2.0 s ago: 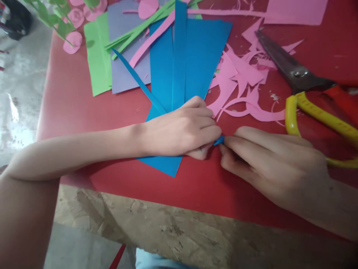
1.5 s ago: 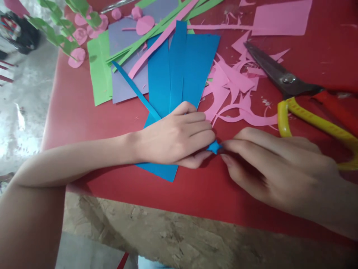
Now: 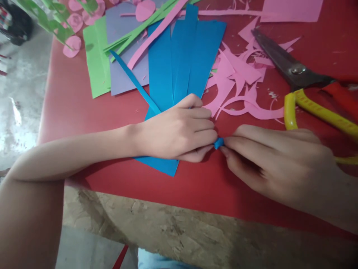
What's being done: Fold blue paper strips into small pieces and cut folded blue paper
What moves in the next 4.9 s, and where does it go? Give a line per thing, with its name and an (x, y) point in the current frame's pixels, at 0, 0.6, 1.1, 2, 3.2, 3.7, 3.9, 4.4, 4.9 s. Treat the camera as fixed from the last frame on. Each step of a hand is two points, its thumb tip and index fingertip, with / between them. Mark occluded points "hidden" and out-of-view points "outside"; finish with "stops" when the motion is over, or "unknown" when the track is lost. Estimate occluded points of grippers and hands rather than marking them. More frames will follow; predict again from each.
left hand: (215, 144)/(192, 146) (206, 137)/(192, 144) (210, 134)/(197, 141) (221, 142)/(205, 136) (217, 142)/(196, 144) (211, 138)/(196, 144) (210, 136)/(197, 144) (216, 146)/(204, 141) (215, 144)/(202, 139)
right hand: (224, 143)/(231, 155) (220, 141)/(230, 158) (223, 139)/(230, 154) (230, 139)/(233, 149) (227, 143)/(235, 161) (225, 142)/(232, 162) (225, 142)/(233, 162) (228, 145)/(234, 156) (228, 145)/(235, 160)

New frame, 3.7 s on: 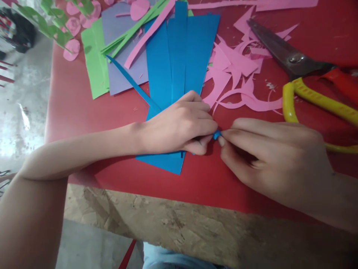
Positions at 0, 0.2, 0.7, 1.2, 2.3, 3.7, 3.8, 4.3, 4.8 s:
small blue paper star: (217, 134) (218, 134) (217, 137) (216, 136) (216, 134) (230, 115) (231, 117) hidden hidden
left hand: (209, 132)/(194, 139) (208, 131)/(195, 139) (213, 139)/(202, 135) (212, 137)/(200, 134) (212, 131)/(194, 141) (224, 136)/(235, 108) (225, 135)/(237, 113) outside outside
right hand: (222, 136)/(230, 155) (222, 135)/(232, 155) (224, 138)/(232, 149) (225, 138)/(234, 154) (222, 140)/(227, 159) (224, 121)/(218, 133) (224, 122)/(216, 132) (223, 115)/(212, 131) (219, 122)/(210, 137)

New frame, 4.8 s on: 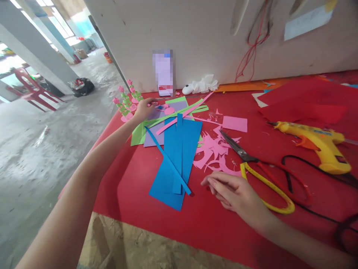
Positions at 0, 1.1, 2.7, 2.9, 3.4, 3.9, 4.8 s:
long narrow blue paper strip: (167, 158) (168, 166) (194, 173) (200, 181) (186, 161) (185, 163) (181, 151)
scissors with yellow and red handles: (255, 165) (255, 165) (255, 165) (255, 165) (255, 167) (267, 161) (282, 180)
left hand: (160, 103)/(159, 100) (156, 139)/(166, 141) (213, 111)/(210, 111) (218, 118)/(220, 118) (219, 121)/(217, 128) (223, 129)/(216, 137) (214, 122)/(219, 137)
right hand: (206, 179)/(202, 187) (195, 207)/(180, 198) (196, 146)/(195, 154) (200, 140)/(196, 146) (267, 183)/(256, 168) (261, 164)/(258, 150) (252, 178)/(243, 177)

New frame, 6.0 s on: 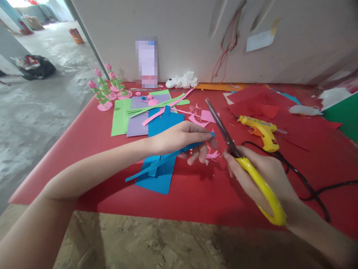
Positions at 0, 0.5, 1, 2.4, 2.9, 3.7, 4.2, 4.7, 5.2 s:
long narrow blue paper strip: (169, 156) (183, 169) (192, 170) (166, 135) (181, 147) (184, 146) (177, 155) (193, 145) (233, 155)
scissors with yellow and red handles: (240, 158) (226, 152) (233, 155) stops
left hand: (214, 136)/(217, 152) (212, 124)/(222, 131) (214, 123)/(226, 125) (215, 124)/(218, 117) (213, 129)/(211, 132) (216, 120)/(208, 125) (223, 120)/(204, 136) (208, 118)/(210, 124) (209, 117)/(212, 119)
right hand: (224, 152)/(226, 161) (222, 154)/(225, 145) (197, 139)/(204, 150) (219, 117)/(217, 114) (209, 127)/(212, 131) (214, 128)/(211, 120) (206, 134)/(205, 115) (215, 125)/(215, 118) (217, 119)/(217, 114)

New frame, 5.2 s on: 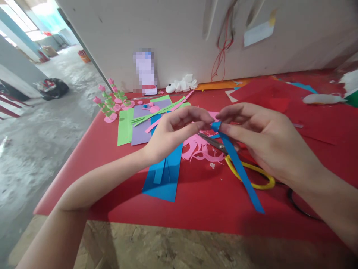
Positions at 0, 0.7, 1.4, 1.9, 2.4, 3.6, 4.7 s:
long narrow blue paper strip: (235, 161) (252, 186) (264, 167) (272, 171) (265, 192) (275, 192) (265, 209)
left hand: (206, 123)/(209, 124) (215, 131)/(212, 129) (215, 144)/(224, 132) (210, 141)/(215, 134) (208, 144)/(214, 139) (213, 150)/(211, 149) (211, 156)/(214, 144)
right hand: (215, 124)/(215, 118) (215, 128)/(210, 127) (214, 136)/(218, 144) (217, 140)/(218, 146) (212, 151)/(213, 158) (215, 155)/(225, 173) (208, 163)/(218, 176)

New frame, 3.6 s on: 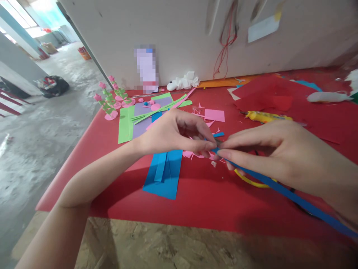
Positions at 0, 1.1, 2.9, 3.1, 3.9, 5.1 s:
long narrow blue paper strip: (280, 191) (270, 207) (215, 205) (218, 205) (207, 202) (192, 182)
left hand: (215, 148)/(214, 146) (213, 154)/(217, 141) (214, 145)/(200, 156) (213, 144)/(205, 154) (208, 141)/(203, 150) (221, 146)/(199, 154)
right hand: (217, 153)/(228, 171) (210, 161)/(220, 174) (219, 143)/(246, 161) (217, 139)/(244, 161) unknown

